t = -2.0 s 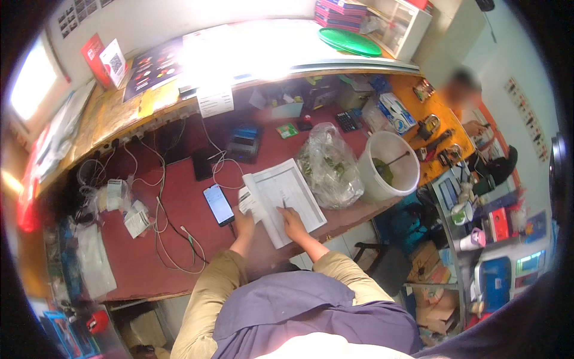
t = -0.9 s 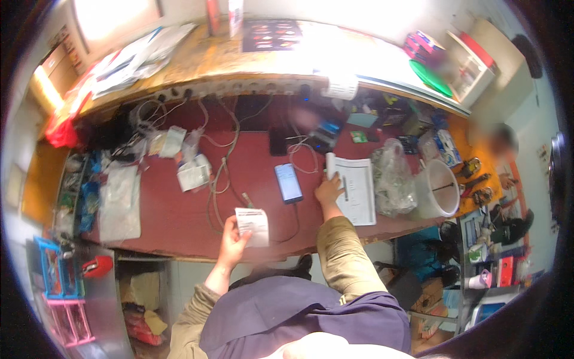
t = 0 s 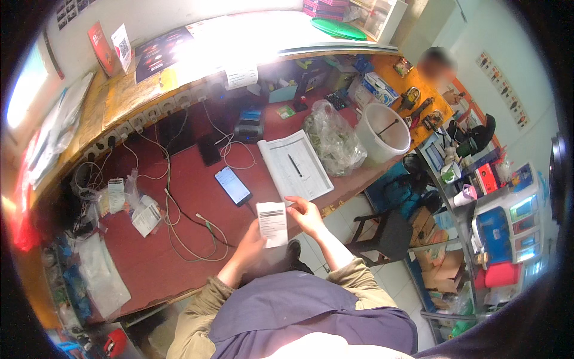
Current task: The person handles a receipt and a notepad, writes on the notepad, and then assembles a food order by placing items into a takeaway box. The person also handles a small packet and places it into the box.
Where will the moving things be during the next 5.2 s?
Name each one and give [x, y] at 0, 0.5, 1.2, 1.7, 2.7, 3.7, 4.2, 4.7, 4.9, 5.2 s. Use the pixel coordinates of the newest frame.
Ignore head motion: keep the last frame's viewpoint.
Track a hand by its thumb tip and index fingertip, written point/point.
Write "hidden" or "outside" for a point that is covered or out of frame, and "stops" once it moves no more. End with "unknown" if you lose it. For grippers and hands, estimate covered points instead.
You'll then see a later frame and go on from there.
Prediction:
white printed receipt: [273, 223] [252, 197] [235, 246] [229, 239] [229, 236] [231, 237] [233, 237] [232, 238] [220, 233] [214, 233]
green highlighter: hidden hidden [256, 190] [256, 189] [245, 249] [246, 242] [255, 249] [257, 236] [273, 203] [277, 183]
left hand: [266, 238]/[268, 216] [263, 217]/[239, 196] [247, 262]/[220, 270] [240, 246]/[227, 242] [244, 254]/[225, 242] [246, 253]/[225, 240] [246, 253]/[224, 240] [245, 254]/[224, 241] [235, 247]/[211, 237] [238, 237]/[215, 229]
right hand: [287, 213]/[285, 198] [258, 163]/[254, 151] [250, 195]/[248, 188] [251, 191]/[251, 188] [244, 251]/[241, 246] [246, 244]/[244, 239] [254, 249]/[252, 245] [255, 238]/[255, 234] [273, 207]/[277, 202] [278, 187]/[277, 181]

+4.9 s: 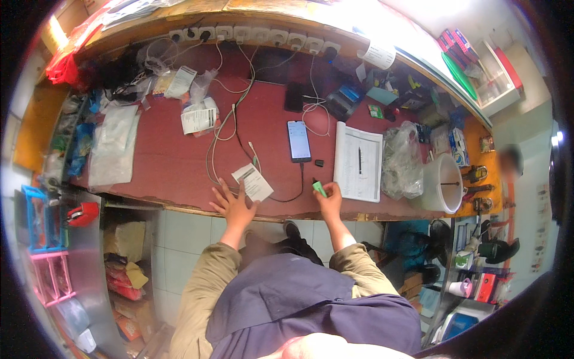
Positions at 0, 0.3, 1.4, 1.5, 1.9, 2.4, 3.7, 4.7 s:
white printed receipt: [253, 183] [249, 180] [247, 183] [247, 183] [246, 181] [208, 319] hidden hidden
green highlighter: [319, 188] [334, 173] [321, 162] [324, 160] [316, 153] hidden hidden hidden
left hand: [258, 205]/[243, 181] [269, 198]/[254, 177] [314, 188]/[314, 170] [302, 190]/[303, 175] [247, 189]/[234, 186] [217, 325]/[208, 324] outside unknown
right hand: [316, 192]/[322, 189] [332, 177]/[334, 171] [318, 162]/[317, 158] [322, 158]/[319, 154] [277, 184]/[271, 170] [205, 305]/[205, 303] unknown

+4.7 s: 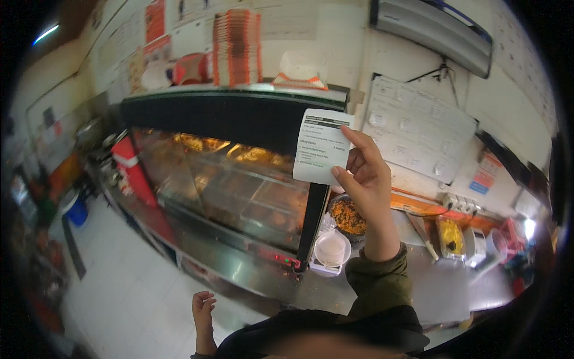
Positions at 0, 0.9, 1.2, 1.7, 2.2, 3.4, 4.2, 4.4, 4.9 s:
white printed receipt: [322, 146] [297, 120] [288, 123] [293, 121] [289, 124] hidden hidden hidden hidden
green and orange takeaway box: hidden hidden hidden hidden hidden [219, 22] [239, 26] [236, 23] [232, 7]
green and orange takeaway box: hidden hidden hidden hidden hidden [218, 20] [229, 25] [226, 22] [222, 7]
green and orange takeaway box: hidden hidden hidden hidden hidden [218, 18] [228, 22] [225, 20] [221, 5]
left hand: [210, 301]/[207, 294] [215, 249]/[217, 244] [216, 250]/[218, 244] [223, 255]/[224, 246] [228, 257]/[227, 250] [207, 267]/[205, 259] [195, 266]/[195, 260] stops
right hand: [336, 173]/[344, 131] [316, 134]/[309, 100] [306, 141]/[298, 103] [301, 122]/[315, 100] [299, 127]/[309, 101] [234, 32]/[235, 18] [250, 22]/[257, 19] [248, 25]/[250, 15] [252, 27]/outside

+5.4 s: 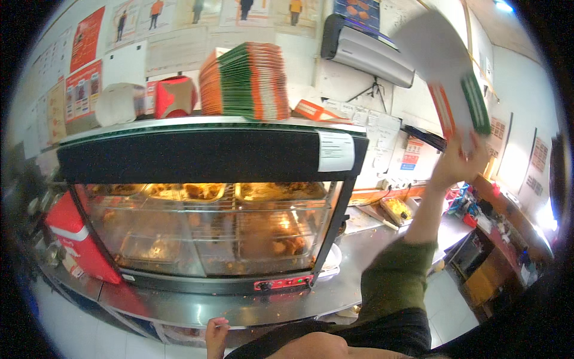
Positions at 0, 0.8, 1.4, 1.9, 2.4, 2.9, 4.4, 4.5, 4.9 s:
green and orange takeaway box: [445, 79] [359, 285] [326, 310] [335, 319] [353, 294] [379, 257] stops
green and orange takeaway box: [445, 77] [354, 286] [319, 312] [327, 320] [336, 301] [335, 298] [353, 299] [353, 299] [366, 283]
green and orange takeaway box: [445, 75] [355, 284] [318, 314] [325, 321] [333, 303] [336, 300] [336, 304] [336, 304] [335, 298]
left hand: [226, 327]/[221, 318] [354, 297]/[356, 289] [335, 334]/[315, 316] [342, 342]/[323, 321] [350, 322]/[330, 307] [353, 317]/[333, 304] [341, 321]/[339, 312] [340, 322]/[338, 312] [340, 314]/[335, 301]
right hand: [458, 131]/[471, 133] [368, 258]/[367, 251] [329, 328]/[328, 321] [335, 330]/[338, 326] [356, 306]/[359, 303] [388, 263]/[388, 259] [373, 282]/[371, 274] [373, 282]/[371, 274] [380, 266]/[378, 259]

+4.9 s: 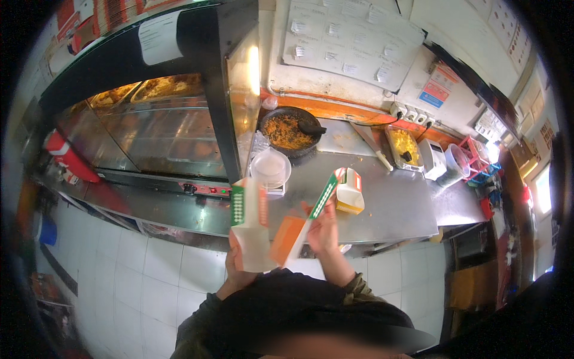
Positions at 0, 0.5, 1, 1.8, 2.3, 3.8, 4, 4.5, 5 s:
green and orange takeaway box: [303, 223] [313, 187] [316, 179] stops
green and orange takeaway box: [250, 225] [226, 219] [126, 55] outside hidden hidden hidden hidden hidden
left hand: [235, 248]/[246, 230] [207, 242]/[222, 228] [110, 197]/[140, 174] [113, 218]/[126, 204] [155, 218]/[163, 210] [473, 237]/[475, 238] [486, 231]/[486, 232] [477, 206]/[477, 205] [454, 176]/[453, 174]
right hand: [317, 209]/[320, 199] [321, 177]/[334, 166] [199, 18]/outside outside [122, 111]/[105, 87] [388, 347]/[385, 348] [407, 330]/[404, 332] [488, 258]/[487, 258] [494, 236]/[492, 236]

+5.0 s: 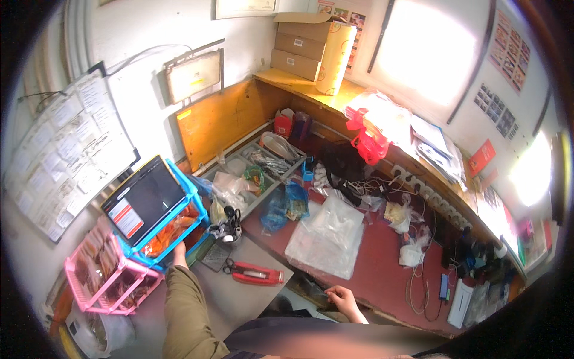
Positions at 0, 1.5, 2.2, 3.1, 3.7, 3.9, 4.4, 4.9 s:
left hand: [180, 241]/[178, 236] outside unknown
right hand: [328, 293]/[326, 292] [186, 348]/[182, 350] unknown

